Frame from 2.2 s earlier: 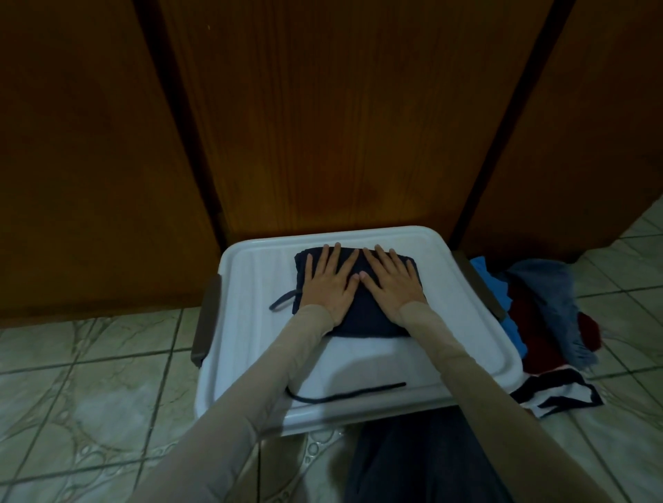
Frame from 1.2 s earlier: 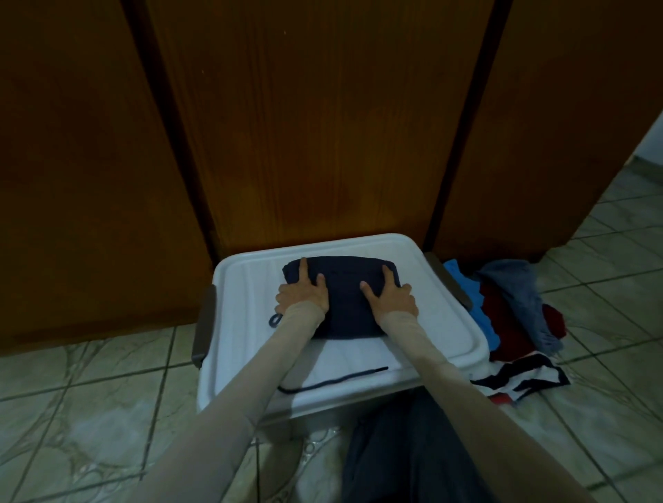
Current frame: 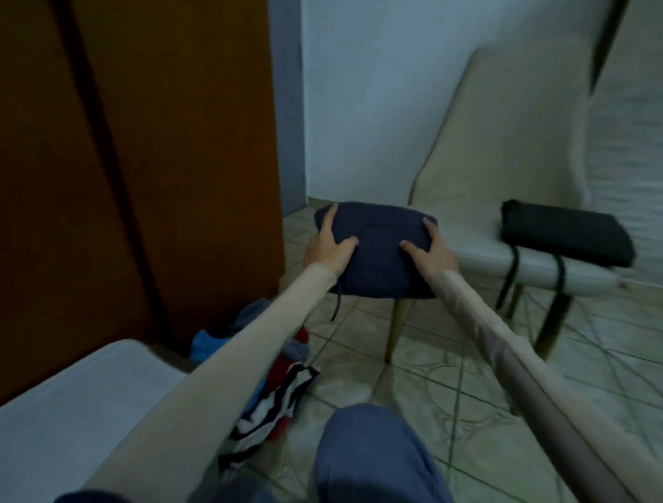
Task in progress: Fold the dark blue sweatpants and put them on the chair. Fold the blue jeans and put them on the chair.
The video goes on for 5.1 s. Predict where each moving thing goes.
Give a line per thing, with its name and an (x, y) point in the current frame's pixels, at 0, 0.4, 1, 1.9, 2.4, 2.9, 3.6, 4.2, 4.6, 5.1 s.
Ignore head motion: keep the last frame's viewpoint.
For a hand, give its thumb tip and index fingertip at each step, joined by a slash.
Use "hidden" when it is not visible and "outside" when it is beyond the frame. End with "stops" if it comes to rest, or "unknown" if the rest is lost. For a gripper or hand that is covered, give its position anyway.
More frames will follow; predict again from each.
dark blue sweatpants: (378, 249) (546, 181) (599, 189) (597, 197) (520, 191) stops
blue jeans: (255, 314) (255, 314) (255, 314) (255, 314) (255, 314) (255, 314) (255, 314) (261, 321) (272, 306) (279, 279)
left hand: (354, 237)/(333, 205) (500, 180)/(479, 149) (543, 186)/(527, 167) (541, 199)/(530, 193) (469, 204)/(469, 190) (253, 286)/(261, 273) (243, 332)/(249, 331) (253, 346)/(259, 327) (270, 330)/(267, 305) (289, 291)/(274, 262)
right hand: (402, 238)/(425, 217) (561, 175)/(585, 155) (605, 193)/(630, 182) (557, 202)/(564, 202) (506, 202)/(505, 183) (326, 291)/(322, 268) (285, 355)/(286, 339) (285, 343)/(284, 334) (280, 295)/(283, 296) (272, 242)/(276, 250)

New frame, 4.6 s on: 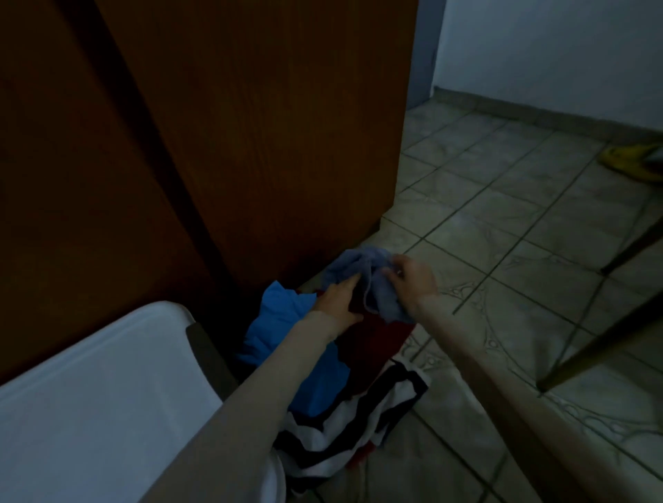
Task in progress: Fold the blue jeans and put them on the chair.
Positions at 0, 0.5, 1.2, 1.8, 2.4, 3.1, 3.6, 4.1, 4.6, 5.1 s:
blue jeans: (371, 278) (398, 272) (335, 257) (321, 188) outside (485, 222) (104, 486) outside (130, 496) outside
left hand: (362, 313)/(362, 270) (420, 314)/(394, 231) unknown
right hand: (386, 262)/(389, 261) (397, 192)/(406, 214) (393, 162)/outside unknown

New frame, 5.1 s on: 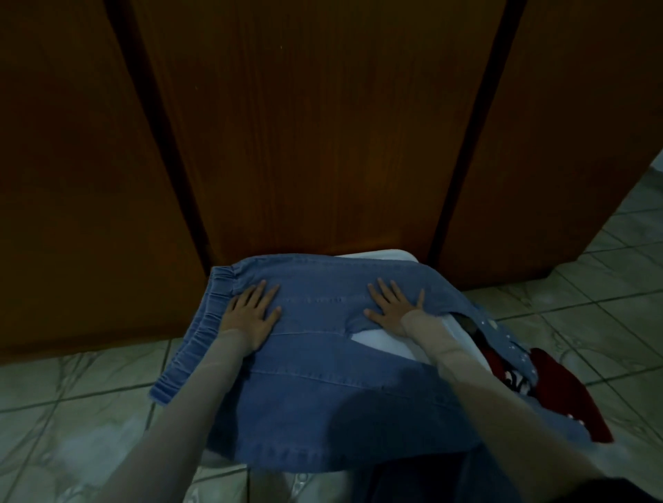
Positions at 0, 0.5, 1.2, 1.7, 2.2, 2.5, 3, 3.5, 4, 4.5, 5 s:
blue jeans: (337, 347) (329, 350) (341, 358) (358, 357) (345, 339) (344, 339) (333, 340) (335, 343) (335, 355) (336, 335) (344, 332)
left hand: (280, 305)/(274, 280) (273, 310)/(268, 288) (380, 342)/(369, 337) (387, 339)/(372, 338) (369, 328)/(359, 303) (366, 334)/(343, 290) (298, 325)/(277, 292) (316, 363)/(300, 323) (298, 458)/(317, 366) (294, 365)/(293, 356) (301, 320)/(287, 332)
right hand: (362, 311)/(368, 282) (370, 320)/(367, 299) (437, 368)/(438, 371) (483, 349)/(513, 357) (482, 317)/(487, 311) (439, 312)/(444, 293) (409, 315)/(404, 293) (393, 340)/(377, 318) (396, 441)/(367, 355) (401, 375)/(381, 348) (386, 330)/(402, 333)

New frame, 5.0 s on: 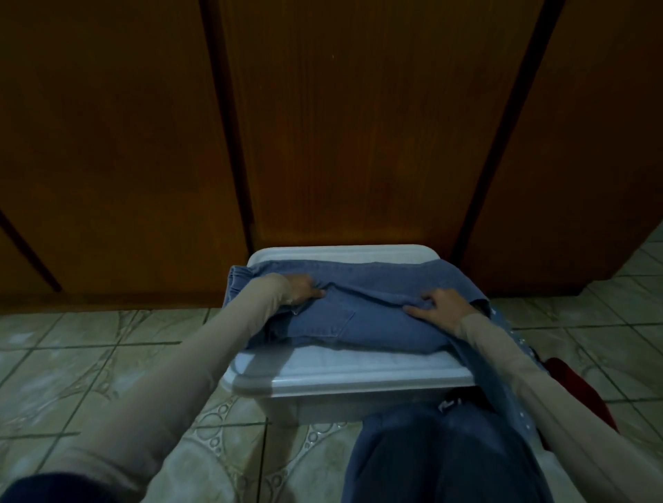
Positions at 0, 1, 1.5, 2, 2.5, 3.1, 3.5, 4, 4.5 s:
blue jeans: (363, 306) (365, 299) (363, 296) (364, 291) (361, 294) (356, 292) (363, 293) (364, 292) (359, 295)
left hand: (326, 291)/(313, 301) (365, 280)/(369, 265) (400, 305)/(417, 276) (395, 306)/(407, 267) (387, 289)/(394, 264) (395, 289)/(393, 264) (415, 306)/(395, 269) (356, 288)/(344, 264) (328, 292)/(310, 267)
right hand: (401, 308)/(416, 314) (407, 273)/(422, 270) (465, 290)/(466, 279) (509, 245)/(504, 241) (461, 278)/(473, 255) (447, 281)/(459, 263) (432, 310)/(429, 277) (426, 307)/(411, 283) (406, 315)/(396, 290)

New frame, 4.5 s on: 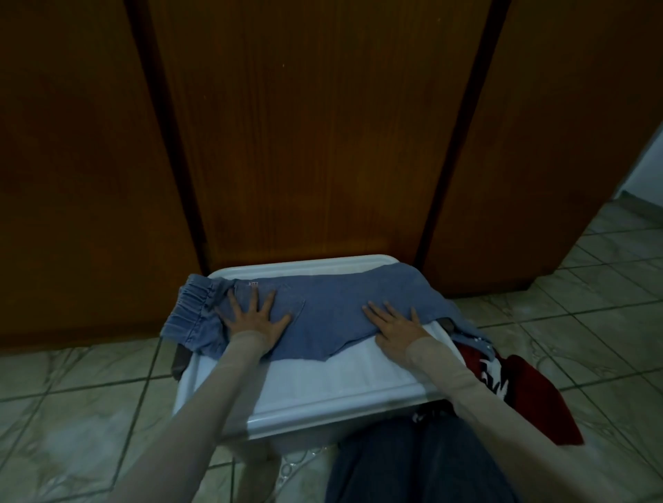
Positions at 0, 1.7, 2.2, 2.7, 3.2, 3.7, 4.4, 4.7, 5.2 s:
blue jeans: (326, 313) (306, 312) (307, 315) (315, 313) (288, 315) (292, 312) (333, 316) (323, 317) (298, 323)
left hand: (293, 313)/(273, 287) (289, 346)/(288, 313) (370, 330)/(373, 307) (366, 331)/(372, 309) (294, 285)/(291, 306) (339, 307)/(327, 300) (374, 309)/(364, 297) (278, 310)/(266, 291) (227, 312)/(207, 304)
right hand: (375, 331)/(364, 305) (400, 312)/(396, 302) unknown

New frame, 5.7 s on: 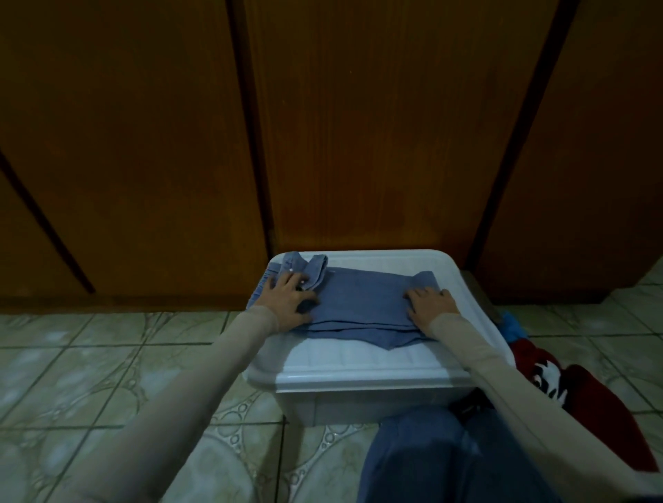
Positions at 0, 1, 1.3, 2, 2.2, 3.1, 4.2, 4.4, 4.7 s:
blue jeans: (354, 305) (383, 304) (379, 314) (377, 313) (377, 314) (375, 301) (376, 296) stops
left hand: (316, 315)/(321, 294) (346, 315)/(335, 273) (340, 305)/(344, 268) (325, 328)/(349, 303) (335, 358)/(348, 324) (336, 304)/(326, 318) (341, 273)/(338, 298) (338, 273)/(333, 299) (336, 267)/(317, 257)
right hand: (409, 301)/(406, 286) (432, 322)/(441, 303) (421, 336)/(422, 335) (429, 347)/(408, 322) (426, 353)/(406, 330) (411, 315)/(420, 331) (412, 282)/(407, 303) (408, 275)/(415, 305) (399, 267)/(414, 249)

